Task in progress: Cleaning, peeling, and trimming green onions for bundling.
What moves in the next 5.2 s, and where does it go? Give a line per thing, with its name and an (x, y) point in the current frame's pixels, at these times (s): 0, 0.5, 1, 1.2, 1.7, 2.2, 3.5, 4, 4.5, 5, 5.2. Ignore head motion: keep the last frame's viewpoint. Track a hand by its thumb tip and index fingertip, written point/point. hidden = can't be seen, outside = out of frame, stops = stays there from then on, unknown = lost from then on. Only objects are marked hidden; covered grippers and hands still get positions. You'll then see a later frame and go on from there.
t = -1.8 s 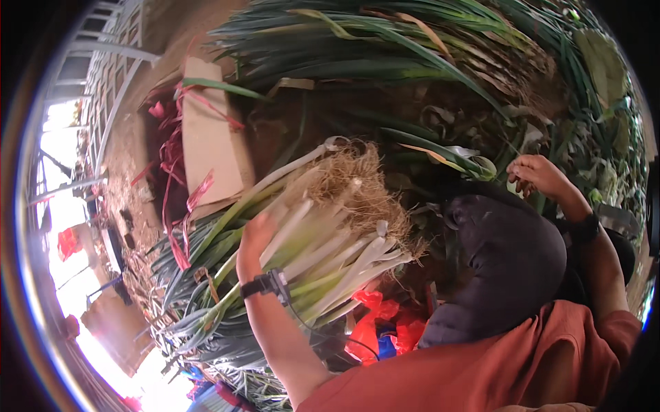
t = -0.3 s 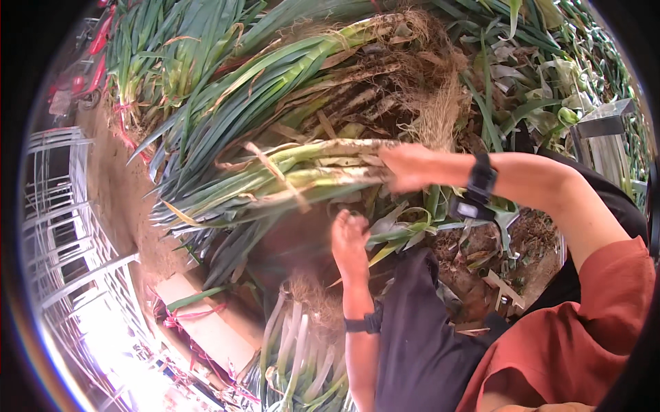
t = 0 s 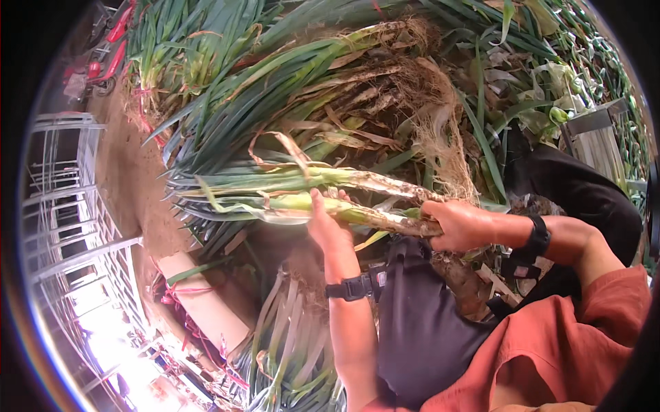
thick green onion with long white stalk: (325, 209) (278, 93) (441, 119) (419, 124) (398, 150) (415, 124) (379, 153) (370, 162) (296, 209) (244, 259) (279, 293)
green onion with dry curled outer leaves: (325, 177) (319, 210) stops
long onion leaf with wide pale sheath: hidden hidden hidden hidden hidden hidden (597, 177) (585, 184) (603, 171) (621, 219) (621, 219)
left hand: (312, 189)/(320, 188) (178, 78)/(228, 64) (475, 206)/(472, 196) (410, 169)/(407, 168) (350, 140)/(367, 139) (381, 124)/(392, 130) (350, 143)/(362, 149) (335, 117)/(338, 128) (202, 169)/(204, 182) (133, 276)/(129, 220) (235, 386)/(139, 196)
right hand: (435, 240)/(431, 217) (471, 275)/(446, 257) (484, 181)/(481, 197) (474, 208)/(474, 217) (493, 233)/(471, 256) (488, 216)/(492, 218) (467, 240)/(467, 252) (460, 194)/(444, 234) (490, 182)/(497, 212) (459, 182)/(459, 161) (337, 263)/(311, 216)

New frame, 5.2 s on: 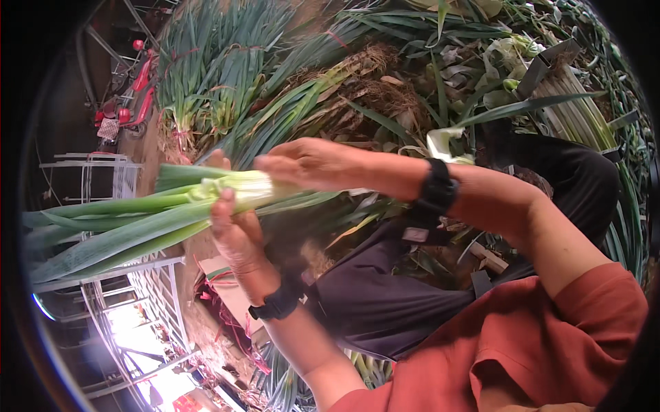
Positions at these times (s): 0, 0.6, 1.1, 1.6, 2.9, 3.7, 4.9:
thick green onion with long white stalk: (247, 190) (277, 218) (276, 229) (279, 221) (266, 240) (264, 238) (307, 335)
bent onion leaf with white sheath: hidden (340, 126) (459, 96) (502, 93) (402, 103) stops
left hand: (223, 195)/(208, 161) (221, 225)/(217, 191) (192, 247)/(194, 249) (200, 240)/(207, 246) (184, 250)/(191, 258) (195, 258)/(203, 266) (304, 335)/(303, 342)
right hand: (264, 176)/(268, 173) (345, 119)/(343, 135) (486, 104)/(483, 114) (518, 102)/(522, 112) (456, 171)/(452, 167) (403, 180)/(401, 174) (444, 187)/(449, 182)

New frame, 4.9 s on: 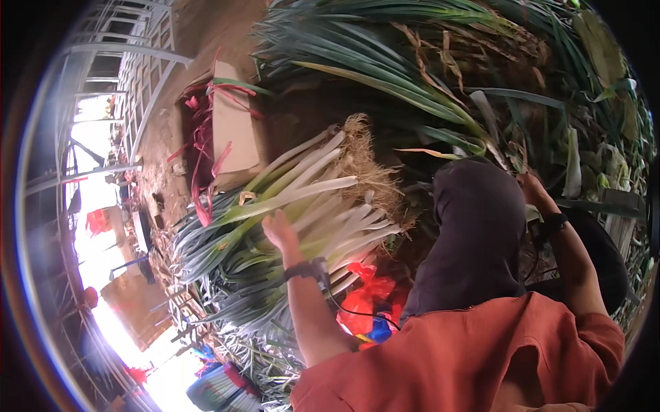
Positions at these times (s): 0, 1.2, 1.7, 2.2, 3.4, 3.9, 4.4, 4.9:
green onion with dry curled outer leaves: (438, 103) (438, 103) (439, 99) (475, 105) (521, 72) (570, 103) (536, 101) (575, 102)
left hand: (279, 210)/(269, 217) (204, 237)/(202, 238) (211, 127)/(216, 127) (521, 10)/(510, 13) (505, 60)/(491, 67) (518, 168)/(517, 175) (504, 91)/(503, 91) (527, 188)/(527, 189)
right hand: (514, 185)/(518, 186) (524, 201)/(526, 202) (492, 185)/(493, 185) (496, 172)/(497, 168) (539, 165)/(537, 174) (555, 160)/(543, 176) (554, 187)/(543, 209) (553, 168)/(543, 187)

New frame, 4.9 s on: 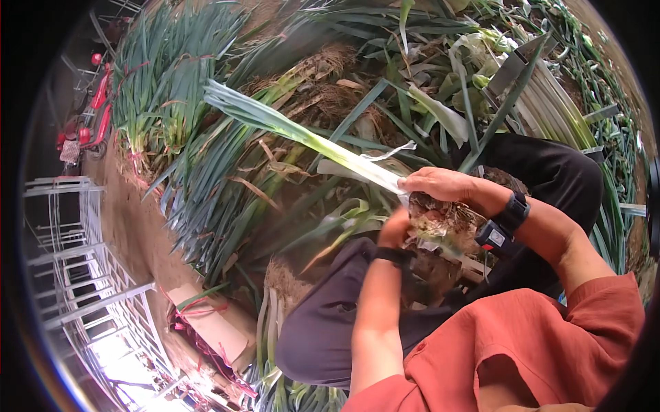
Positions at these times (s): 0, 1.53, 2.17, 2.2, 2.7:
green onion with dry curled outer leaves: (320, 146) (315, 150) (303, 172) (301, 175) (269, 208)
left hand: (406, 204)/(411, 200) (401, 185)/(403, 183) (281, 136)/(285, 148) (276, 137)/(280, 149) (199, 170)/(206, 182)
right hand: (392, 186)/(407, 204) (398, 183)/(405, 197) (348, 168)/(343, 210) (347, 175)/(344, 213) (400, 244)/(403, 249)

